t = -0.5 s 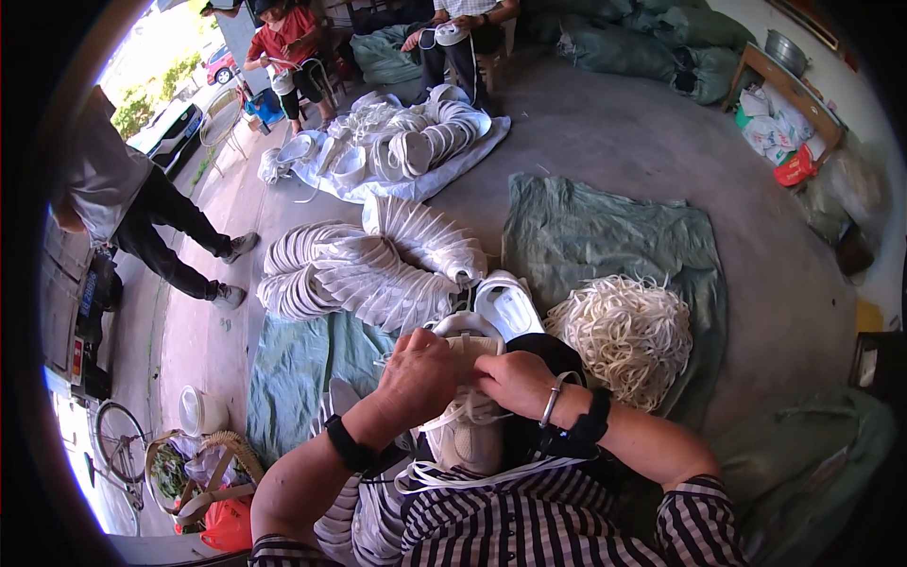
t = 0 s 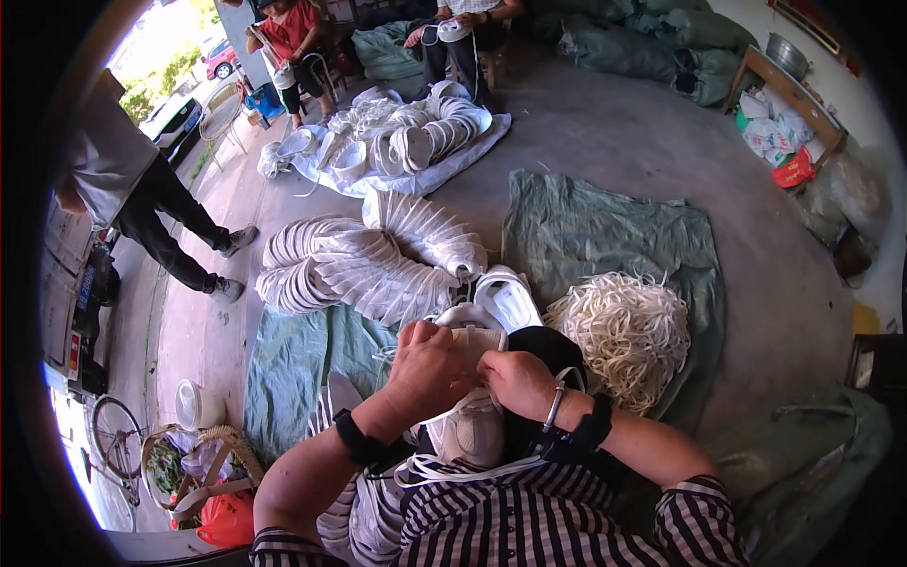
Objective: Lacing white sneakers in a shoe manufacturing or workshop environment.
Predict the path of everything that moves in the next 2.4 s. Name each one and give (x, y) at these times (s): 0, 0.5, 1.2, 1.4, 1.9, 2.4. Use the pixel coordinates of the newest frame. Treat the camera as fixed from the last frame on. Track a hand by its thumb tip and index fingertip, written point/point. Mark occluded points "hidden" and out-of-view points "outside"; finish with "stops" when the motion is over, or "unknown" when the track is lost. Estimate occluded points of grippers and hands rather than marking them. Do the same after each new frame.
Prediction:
flat white shoelace: (465, 398) (474, 387) (462, 381) (484, 378) (497, 375) (519, 372)
left hand: (466, 377)/(468, 365) (445, 382)/(456, 403) (232, 350)/(242, 337) (267, 323)/(277, 307) (281, 329)/(288, 308) (329, 356)/(329, 341)
right hand: (484, 370)/(482, 371) (493, 392)/(504, 390) (686, 319)/(675, 315) (687, 307)/(682, 317) (678, 302)/(673, 311) (655, 318)/(650, 306)

